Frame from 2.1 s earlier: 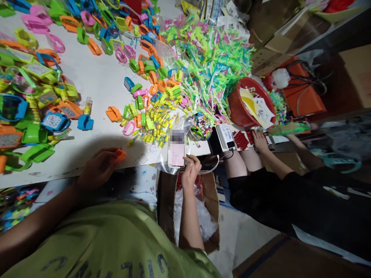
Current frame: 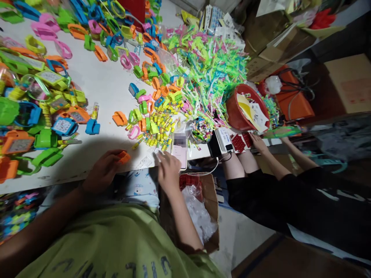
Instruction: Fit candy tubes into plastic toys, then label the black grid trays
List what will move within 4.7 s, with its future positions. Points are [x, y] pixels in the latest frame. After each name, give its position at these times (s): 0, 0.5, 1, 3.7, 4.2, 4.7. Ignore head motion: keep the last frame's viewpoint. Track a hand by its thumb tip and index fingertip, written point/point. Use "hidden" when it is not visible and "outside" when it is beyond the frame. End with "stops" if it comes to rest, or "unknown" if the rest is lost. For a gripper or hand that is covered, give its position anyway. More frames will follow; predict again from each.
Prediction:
orange plastic toy watch: [123, 158] [117, 168] [118, 165] hidden hidden hidden
yellow candy tube: hidden [136, 146] [135, 167] hidden hidden hidden
left hand: [120, 162]/[123, 163] [115, 171]/[112, 174] [121, 172]/[120, 158] unknown
right hand: [162, 164]/[157, 154] [139, 151]/[133, 142] [137, 169]/[132, 165] [191, 168]/[185, 161] stops

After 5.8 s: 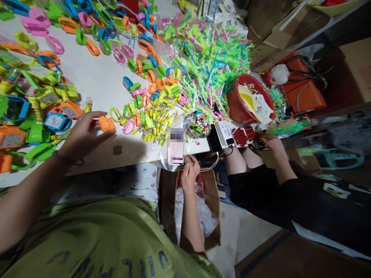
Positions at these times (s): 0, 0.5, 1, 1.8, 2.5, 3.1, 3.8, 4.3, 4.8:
orange plastic toy watch: [106, 124] [113, 140] [117, 145] [121, 150] [126, 156] [128, 159] [128, 157] [126, 164] [121, 167]
left hand: [115, 130]/[106, 114] [117, 148]/[114, 134] unknown

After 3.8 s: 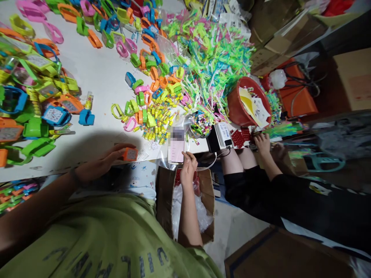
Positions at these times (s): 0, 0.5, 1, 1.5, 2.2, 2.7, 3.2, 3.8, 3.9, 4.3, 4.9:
orange plastic toy watch: [130, 154] [128, 162] [123, 165] [122, 165] [121, 166] [121, 168] [121, 170] [120, 166] stops
left hand: [126, 151]/[134, 147] [129, 155]/[133, 157] [130, 167]/[136, 156] [128, 164]/[133, 152] [123, 166]/[130, 152] [124, 169]/[132, 155] [124, 172]/[133, 158] [126, 164]/[132, 159] [126, 165]/[132, 159] [125, 164]/[131, 160] [122, 166]/[131, 160]
right hand: [188, 159]/[182, 152] [192, 161]/[185, 155] [193, 162]/[183, 157] [187, 158]/[183, 151] [194, 162]/[184, 158] [188, 153]/[184, 147] [190, 144]/[186, 138] [190, 147]/[186, 140] [190, 147]/[186, 140] [187, 143]/[183, 137] [190, 146]/[186, 140]

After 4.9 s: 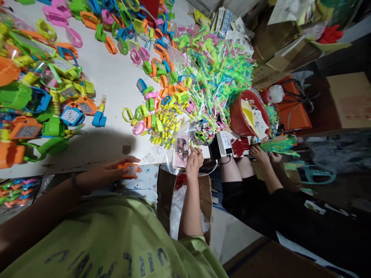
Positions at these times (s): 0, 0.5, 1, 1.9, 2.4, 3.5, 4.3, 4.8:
orange plastic toy watch: [129, 169] [123, 162] [116, 163] [112, 156] [109, 156] hidden hidden hidden
yellow candy tube: hidden hidden hidden [147, 136] [133, 162] hidden hidden hidden
left hand: [133, 169]/[140, 163] [130, 172]/[133, 154] [119, 162]/[128, 150] [111, 156]/[120, 141] [120, 173]/[110, 149] unknown
right hand: [194, 153]/[190, 147] [175, 154]/[188, 151] [173, 150]/[187, 148] [149, 140]/[146, 136] [132, 164]/[131, 159] unknown

